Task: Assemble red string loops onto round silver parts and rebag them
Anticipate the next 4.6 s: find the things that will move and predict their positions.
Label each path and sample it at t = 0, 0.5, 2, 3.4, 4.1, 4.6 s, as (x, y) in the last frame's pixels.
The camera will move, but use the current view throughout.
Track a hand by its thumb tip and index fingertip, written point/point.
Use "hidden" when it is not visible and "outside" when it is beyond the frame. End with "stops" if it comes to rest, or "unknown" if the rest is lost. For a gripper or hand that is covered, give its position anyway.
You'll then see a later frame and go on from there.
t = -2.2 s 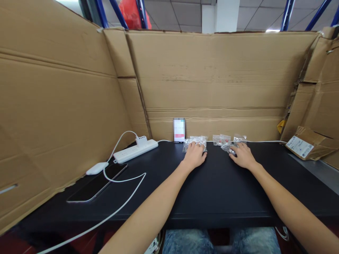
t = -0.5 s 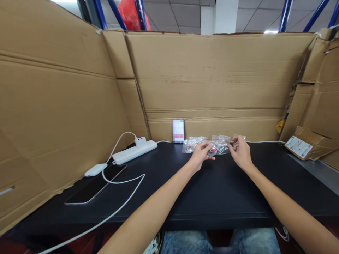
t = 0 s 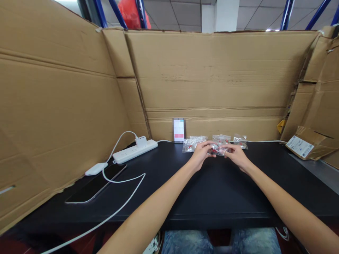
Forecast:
left hand: (214, 146)/(217, 144) (217, 147)/(217, 147) (223, 160)/(223, 151) (210, 164)/(213, 162) (212, 164)/(211, 166) (211, 162)/(211, 165)
right hand: (221, 151)/(219, 148) (222, 148)/(223, 148) (221, 147)/(225, 151) (221, 162)/(219, 163) (219, 160)/(222, 163) (219, 161)/(220, 165)

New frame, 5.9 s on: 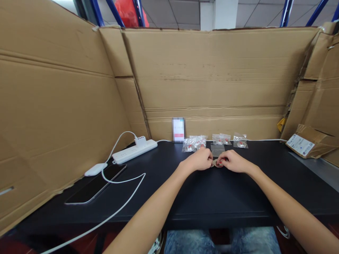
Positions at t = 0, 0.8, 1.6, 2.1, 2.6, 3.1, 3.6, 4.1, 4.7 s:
red string loop: hidden (220, 171) (214, 170) (215, 172) (221, 176) (227, 179) (226, 180) (219, 177) (218, 177)
left hand: (208, 162)/(212, 167) (213, 166)/(215, 168) (207, 158)/(211, 159) (207, 157)/(209, 159) (207, 158)/(210, 160) (209, 173)/(207, 173) (211, 170)/(209, 175) (212, 176)/(211, 176) (203, 160)/(204, 163)
right hand: (223, 162)/(217, 166) (219, 167)/(219, 168) (219, 169)/(213, 165) (219, 172)/(212, 171) (223, 174)/(218, 175) (225, 177)/(222, 179) (224, 177)/(222, 179) (218, 172)/(217, 173) (212, 170)/(212, 174)

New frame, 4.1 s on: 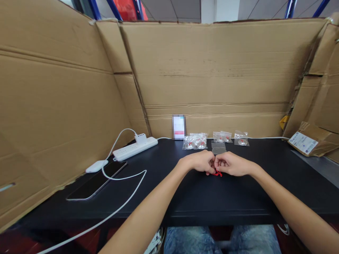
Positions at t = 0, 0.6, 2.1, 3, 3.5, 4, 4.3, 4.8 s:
round silver part: hidden (208, 161) (210, 161) (210, 162) (210, 161) (212, 156) (214, 153) (216, 150)
red string loop: (216, 174) (214, 172) (215, 172) hidden hidden (217, 155) (219, 152) (221, 150)
left hand: (213, 174)/(212, 174) (204, 158)/(205, 160) (206, 157)/(206, 157) (206, 158)/(206, 157) (211, 164)/(210, 158) (211, 156)/(212, 153) (216, 153)/(216, 151) (220, 147)/(218, 147)
right hand: (218, 169)/(217, 170) (213, 168)/(212, 171) (218, 172)/(217, 173) (218, 175)/(219, 175) (216, 159)/(216, 160) (217, 156)/(215, 156) (219, 153)/(216, 155) (221, 149)/(218, 151)

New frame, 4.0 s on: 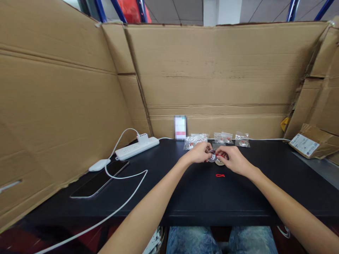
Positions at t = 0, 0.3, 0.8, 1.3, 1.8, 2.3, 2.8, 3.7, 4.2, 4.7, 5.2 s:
round silver part: (212, 157) (215, 154) (217, 151) (218, 149) (218, 151) (217, 149) (217, 148) (212, 150) (205, 157) (205, 156) hidden
red string loop: (218, 156) (220, 153) (222, 151) (224, 149) (223, 150) (219, 149) (218, 148) hidden hidden hidden hidden
red string loop: (220, 176) (220, 176) (220, 176) (220, 176) (220, 176) (220, 176) (220, 176) (220, 176) (218, 175) (217, 170) (222, 146)
left hand: (212, 156)/(213, 154) (217, 154)/(217, 152) (221, 148)/(219, 148) (220, 150)/(224, 149) (223, 153)/(221, 151) (215, 152)/(215, 148) (213, 150)/(212, 148) (215, 152)/(214, 152) (203, 157)/(204, 156) (206, 155)/(203, 153) (223, 162)/(218, 158)
right hand: (218, 157)/(216, 157) (220, 154)/(217, 155) (222, 150)/(219, 152) (223, 150)/(222, 153) (221, 151)/(219, 154) (217, 153)/(215, 151) (216, 155)/(217, 144) (219, 154)/(217, 150) (222, 177)/(220, 176) (219, 169)/(219, 170) (221, 147)/(222, 147)

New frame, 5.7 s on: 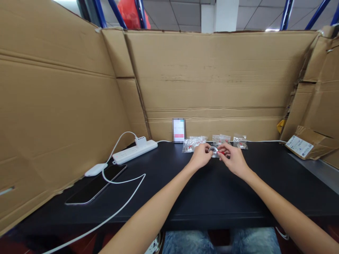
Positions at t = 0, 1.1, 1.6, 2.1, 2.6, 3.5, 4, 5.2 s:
round silver part: hidden (203, 161) (203, 161) (203, 161) (203, 161) (203, 161) (203, 160) (209, 145)
red string loop: (220, 152) (214, 149) (218, 148) (216, 147) (217, 147) (213, 149) (217, 145) hidden
left hand: (211, 152)/(214, 152) (211, 149)/(212, 150) (214, 151)/(217, 150) (212, 149)/(215, 147) (212, 148)/(212, 149) (210, 149)/(211, 149) (202, 160)/(200, 157) (209, 141)/(210, 142)
right hand: (218, 154)/(217, 151) (216, 150)/(214, 152) (216, 149)/(215, 151) (216, 148)/(213, 149) (215, 148)/(213, 148) (213, 150)/(212, 146) (218, 142)/(217, 144) (213, 149)/(211, 142)

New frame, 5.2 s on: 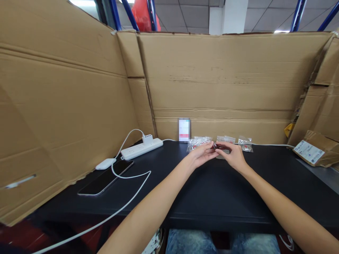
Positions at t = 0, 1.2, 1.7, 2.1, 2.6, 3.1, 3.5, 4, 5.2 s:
small clear zip bag: (221, 156) (221, 156) (221, 156) (221, 156) (221, 156) (221, 156) (221, 156) (223, 153) (215, 147)
round silver part: (213, 146) (215, 146) (214, 147) (213, 146) (213, 147) (212, 148) (217, 145) (227, 143) (222, 145)
round silver part: (217, 146) (217, 144) (216, 145) (216, 144) (215, 145) (216, 146) (220, 144) (228, 142) (224, 144)
red string loop: hidden hidden (218, 145) (216, 148) (215, 149) (217, 149) (221, 147) (230, 145) (225, 148)
left hand: (214, 142)/(214, 143) (216, 143)/(217, 143) (214, 143)/(216, 144) (212, 140)/(215, 144) (213, 141)/(214, 146) (212, 142)/(215, 146) (213, 139)/(216, 148) (222, 156)/(217, 155) (218, 141)/(215, 138)
right hand: (217, 150)/(215, 143) (219, 145)/(220, 150) (220, 147)/(221, 148) (217, 149)/(213, 143) (216, 149)/(214, 151) (217, 150)/(218, 151) (221, 146)/(221, 149) (232, 146)/(233, 148) (226, 148)/(228, 150)

